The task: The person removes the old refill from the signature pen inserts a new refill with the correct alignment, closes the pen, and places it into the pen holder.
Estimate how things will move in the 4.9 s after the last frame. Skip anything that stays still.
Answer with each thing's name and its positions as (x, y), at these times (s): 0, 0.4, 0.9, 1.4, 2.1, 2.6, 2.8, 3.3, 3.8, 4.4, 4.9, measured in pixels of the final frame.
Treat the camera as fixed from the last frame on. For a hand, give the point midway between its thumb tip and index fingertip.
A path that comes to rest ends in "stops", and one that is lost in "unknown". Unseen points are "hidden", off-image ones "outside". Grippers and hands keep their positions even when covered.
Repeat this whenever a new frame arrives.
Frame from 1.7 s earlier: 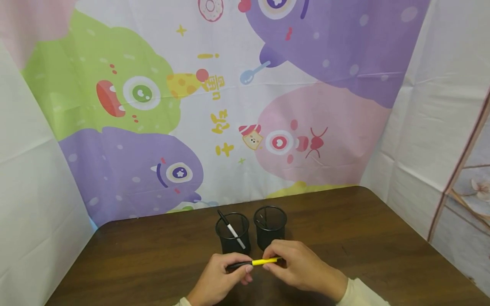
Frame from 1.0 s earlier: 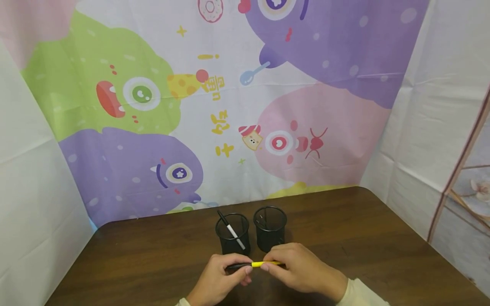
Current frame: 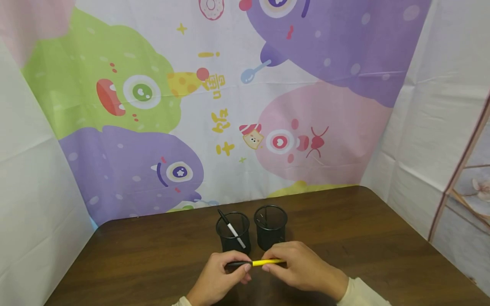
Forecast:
black pen front section: (238, 264) (238, 263) (237, 264) (237, 263) (236, 262) (233, 261) (232, 260) (231, 259) (230, 259) (228, 258) (226, 257)
thin clear pen refill: hidden hidden hidden hidden (251, 262) (249, 260) (249, 259) (247, 259) (246, 257) (244, 256) (242, 255)
left hand: (249, 260) (249, 259) (248, 259) (247, 259) (245, 257) (243, 256) (243, 255) (241, 254) (240, 254) (238, 252) (236, 251)

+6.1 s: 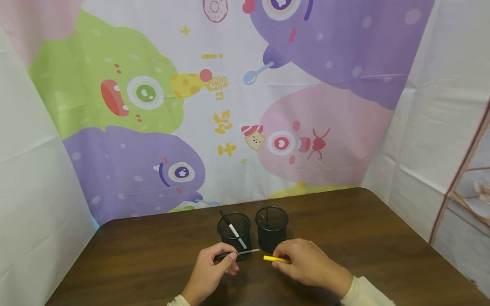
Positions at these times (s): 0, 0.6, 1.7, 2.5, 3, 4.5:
yellow pen barrel: (279, 259) (277, 265) (279, 266) (280, 267) (281, 280) (281, 280)

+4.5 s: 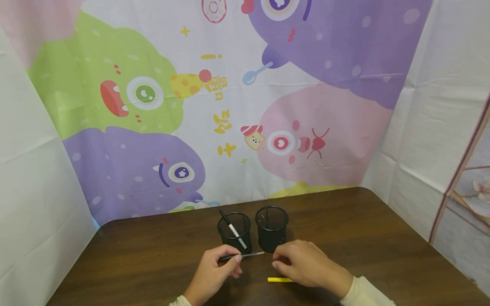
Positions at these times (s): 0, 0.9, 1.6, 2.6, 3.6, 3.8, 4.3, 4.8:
black pen front section: (230, 258) (233, 259) (236, 262) (238, 264) (240, 267) (240, 268) (238, 265) (235, 264)
thin clear pen refill: (247, 255) (249, 257) (253, 260) (256, 264) stops
left hand: (240, 251) (243, 254) (246, 257) (249, 258) (252, 262) (251, 262) (249, 260) (247, 258)
right hand: (270, 259) (265, 257) (264, 258) (264, 262) stops

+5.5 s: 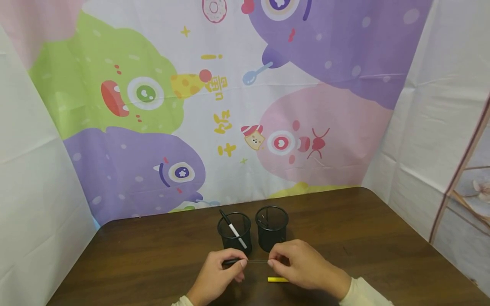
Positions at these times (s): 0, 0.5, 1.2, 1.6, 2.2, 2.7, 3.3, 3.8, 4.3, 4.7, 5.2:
thin clear pen refill: (259, 261) (258, 260) (261, 261) (261, 260) (263, 258) (265, 258) (265, 260) (264, 263) (265, 267) (265, 267) (265, 272)
right hand: (266, 258) (265, 257) (262, 259) (265, 258) (267, 256) (268, 256) (267, 257) (267, 259) (266, 263) (266, 265) (267, 269)

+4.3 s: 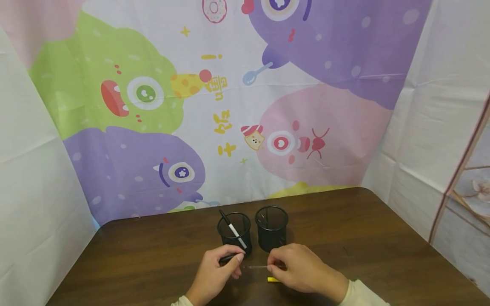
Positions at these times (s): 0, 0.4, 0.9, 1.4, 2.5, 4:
yellow pen barrel: (274, 280) (274, 280) (274, 280) (274, 280) hidden (274, 269)
thin clear pen refill: (265, 267) (265, 267) (265, 272) (264, 277) (265, 284) (266, 289)
right hand: (266, 263) (266, 264) (266, 268) (267, 272) (269, 281) (266, 268)

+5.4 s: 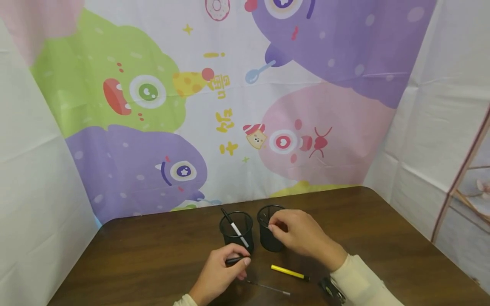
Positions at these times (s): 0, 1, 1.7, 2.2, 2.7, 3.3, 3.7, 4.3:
right hand: (267, 224) (266, 214) (259, 220) (258, 223) (259, 224) (259, 221) (260, 216) (262, 211)

